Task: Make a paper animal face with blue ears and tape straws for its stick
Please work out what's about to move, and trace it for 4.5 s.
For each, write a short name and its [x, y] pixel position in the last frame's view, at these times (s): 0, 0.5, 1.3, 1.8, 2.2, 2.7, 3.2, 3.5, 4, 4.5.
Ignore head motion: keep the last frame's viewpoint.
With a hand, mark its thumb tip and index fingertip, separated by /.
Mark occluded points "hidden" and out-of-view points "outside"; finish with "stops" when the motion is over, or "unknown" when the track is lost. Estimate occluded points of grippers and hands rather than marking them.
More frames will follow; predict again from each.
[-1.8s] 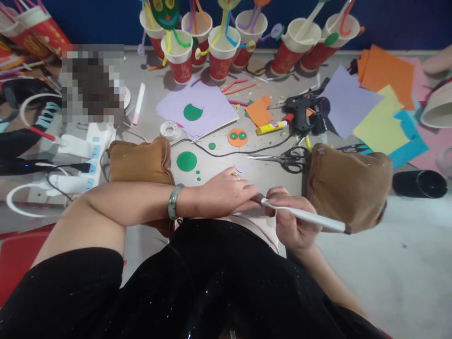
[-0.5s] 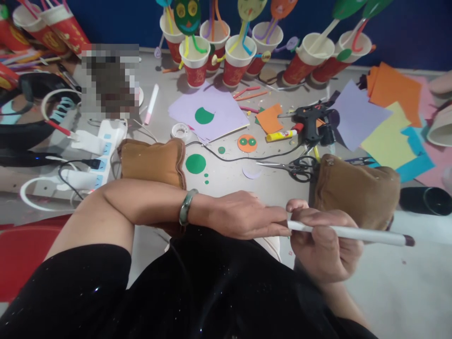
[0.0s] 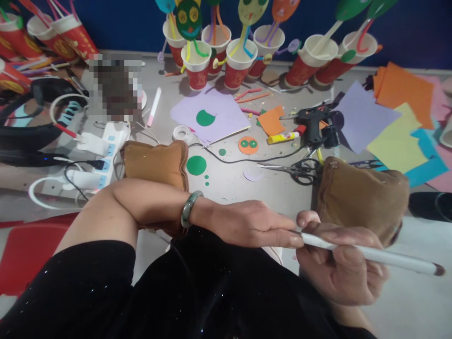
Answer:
white marker with brown tip: [365, 225] [376, 214] [292, 192] [289, 193] stops
left hand: [306, 255]/[268, 241] [266, 228]/[250, 224] [248, 203]/[250, 192] [247, 203]/[251, 193] [248, 206]/[249, 194] [247, 205]/[250, 191] [247, 205]/[253, 189] [248, 206]/[251, 190] [245, 205]/[251, 189] [244, 204]/[249, 191]

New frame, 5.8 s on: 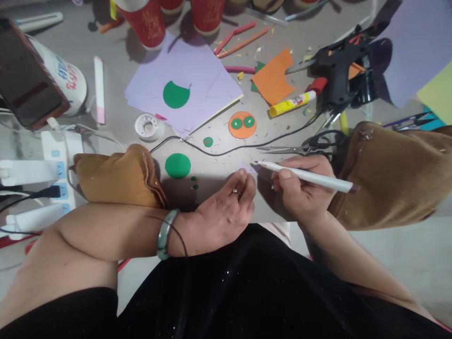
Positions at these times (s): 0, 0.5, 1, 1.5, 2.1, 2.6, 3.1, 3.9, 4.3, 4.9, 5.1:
white marker with brown tip: [305, 175] [307, 177] [308, 179] [302, 182] [301, 182] [301, 182] [301, 181] [326, 178] [313, 177] [292, 182] [289, 182]
left hand: [243, 203]/[244, 190] [244, 202]/[249, 188] [242, 200]/[242, 185] [242, 198]/[242, 184] [242, 200]/[244, 183] [241, 200]/[241, 185] [243, 200]/[238, 187] [241, 199]/[241, 184] [243, 199]/[242, 185] [238, 193]/[241, 179] [237, 193]/[242, 177]

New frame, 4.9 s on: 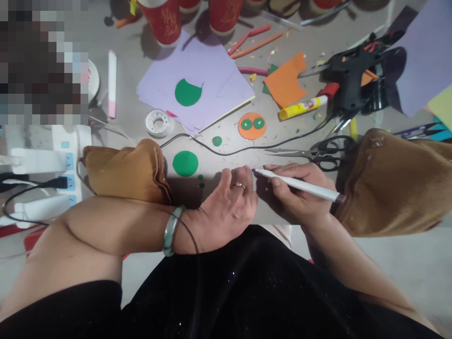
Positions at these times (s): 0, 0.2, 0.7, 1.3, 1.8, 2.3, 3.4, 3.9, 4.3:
white marker with brown tip: [300, 185] [298, 185] [294, 185] [294, 185] [298, 186] [299, 186] hidden [306, 187] [321, 185]

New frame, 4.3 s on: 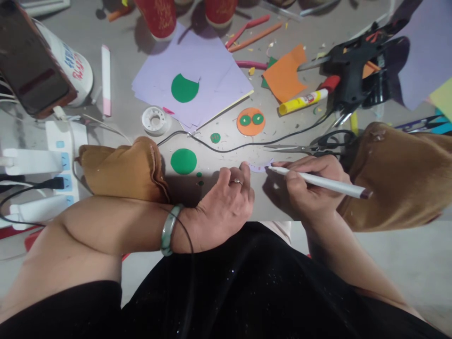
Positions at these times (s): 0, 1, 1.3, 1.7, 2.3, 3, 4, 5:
white marker with brown tip: [321, 181] [315, 182] [318, 181] [318, 181] [319, 179] [322, 178] [321, 182] [292, 187]
right hand: [280, 170]/[289, 171] [278, 171]/[285, 174] [280, 170]/[289, 173] [281, 170]/[290, 173] [280, 169]/[290, 171] [287, 165]/[293, 169] [284, 172]/[289, 172] [260, 179]/[262, 184]

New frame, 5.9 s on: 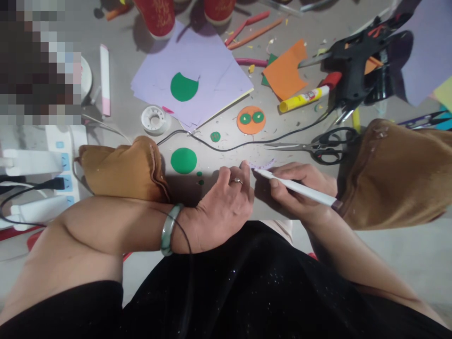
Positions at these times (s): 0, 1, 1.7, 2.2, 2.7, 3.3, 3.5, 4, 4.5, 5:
white marker with brown tip: [298, 187] [304, 189] [307, 190] [313, 189] [319, 187] [323, 181] [335, 184] [383, 174] [440, 265] outside
brown marker cap: hidden hidden hidden hidden hidden hidden hidden hidden [300, 234] [304, 325]
left hand: [239, 189]/[249, 173] [238, 191]/[248, 176] [239, 190]/[248, 175] [238, 189]/[247, 177] [238, 190]/[245, 179] [239, 190]/[245, 178] [238, 190]/[247, 177] [268, 167]/[252, 164] [293, 203]/[271, 195] [319, 232]/[297, 204]
right hand: [267, 176]/[271, 180] [274, 177]/[278, 182] [275, 177]/[278, 182] [277, 177]/[282, 180] [283, 173]/[293, 177] [290, 168]/[298, 173] [299, 166]/[307, 170] [343, 152]/[338, 155] [357, 197]/[358, 200] [337, 275]/[321, 238]

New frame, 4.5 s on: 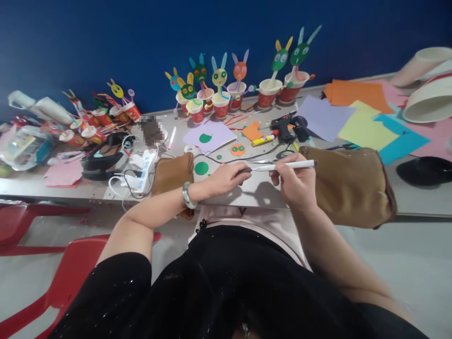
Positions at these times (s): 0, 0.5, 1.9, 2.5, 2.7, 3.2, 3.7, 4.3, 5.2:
white marker with brown tip: [284, 166] [272, 186] [307, 139] [303, 136] stops
brown marker cap: [246, 169] [242, 185] [301, 125] [297, 124] stops
left hand: [254, 173]/[248, 178] [248, 162]/[254, 172] [232, 165]/[234, 165] [237, 169]/[237, 171] [237, 168]/[238, 169] [237, 169]/[237, 171] [234, 167]/[240, 160] [244, 163]/[243, 161] [239, 153]/[241, 155]
right hand: [270, 160]/[279, 167] [264, 185]/[265, 183] [294, 143]/[301, 132] [260, 168]/[262, 170] [257, 168]/[256, 170] [254, 167]/[254, 171] [254, 167]/[256, 170] [257, 168]/[258, 172] [257, 172]/[256, 182]

